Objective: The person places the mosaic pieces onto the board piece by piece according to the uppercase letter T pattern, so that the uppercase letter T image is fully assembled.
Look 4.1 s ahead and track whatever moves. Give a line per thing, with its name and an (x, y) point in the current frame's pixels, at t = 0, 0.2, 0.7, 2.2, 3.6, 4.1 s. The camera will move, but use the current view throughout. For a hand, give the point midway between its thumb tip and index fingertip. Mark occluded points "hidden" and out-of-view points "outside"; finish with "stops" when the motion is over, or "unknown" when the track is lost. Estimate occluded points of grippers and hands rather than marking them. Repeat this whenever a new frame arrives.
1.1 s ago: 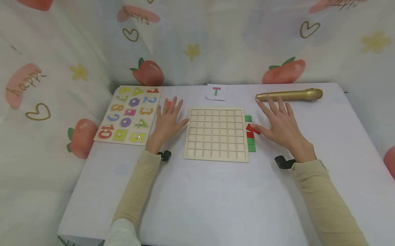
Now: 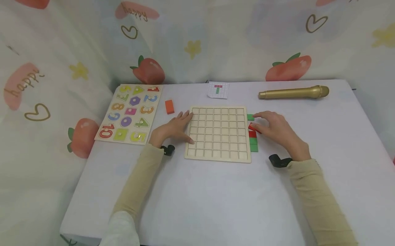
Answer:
red square mosaic tile: (251, 127) (251, 126) (252, 125) (252, 125) (215, 110) (211, 116)
right hand: (259, 122) (256, 124) (255, 125) (255, 125) (222, 110) (218, 115)

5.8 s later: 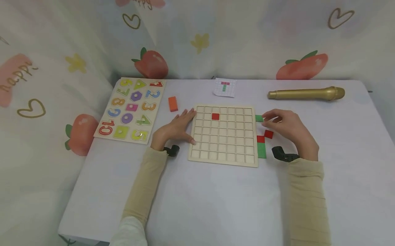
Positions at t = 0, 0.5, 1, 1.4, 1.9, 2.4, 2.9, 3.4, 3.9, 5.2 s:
red square mosaic tile: (269, 134) (269, 134) (268, 132) (269, 132) (267, 129) (253, 123) (235, 117) (223, 117) stops
right hand: (268, 121) (273, 128) (273, 133) (274, 133) (271, 124) (261, 121) (244, 117) (232, 116) (232, 115) (257, 130)

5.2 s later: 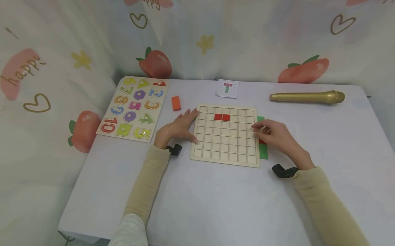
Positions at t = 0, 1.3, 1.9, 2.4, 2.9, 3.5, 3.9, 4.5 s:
red square mosaic tile: (262, 141) (263, 141) (262, 134) (248, 125) (240, 124) stops
right hand: (260, 131) (267, 141) (267, 135) (256, 123) (247, 124) (247, 124) (246, 127) (244, 127)

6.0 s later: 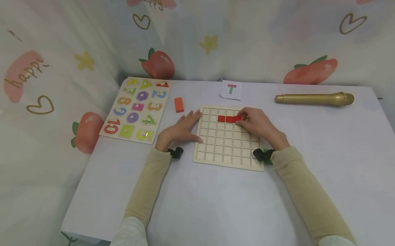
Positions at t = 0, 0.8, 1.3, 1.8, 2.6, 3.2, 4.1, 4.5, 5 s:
right hand: (244, 119) (243, 119) (254, 119) (279, 122) (280, 122) (280, 120) (280, 119) (279, 119) (272, 125)

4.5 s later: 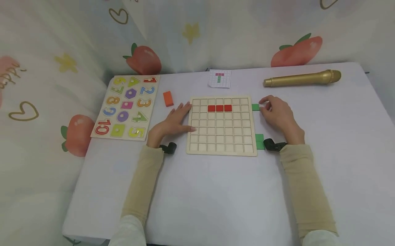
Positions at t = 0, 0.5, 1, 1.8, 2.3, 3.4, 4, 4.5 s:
green square mosaic tile: (256, 107) (256, 111) (256, 107) (222, 114) (220, 115) stops
right hand: (268, 105) (262, 111) (262, 105) (231, 113) (229, 115) (276, 148) (268, 141) (267, 140)

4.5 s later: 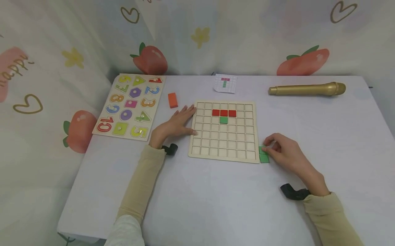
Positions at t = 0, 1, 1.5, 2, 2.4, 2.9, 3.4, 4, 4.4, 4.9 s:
green square mosaic tile: (263, 150) (262, 136) (235, 109) (232, 102) (229, 112) (227, 124) (224, 127) stops
right hand: (271, 147) (264, 138) (240, 108) (238, 103) (236, 113) (233, 124) (230, 128) (230, 125) (230, 123) (230, 128)

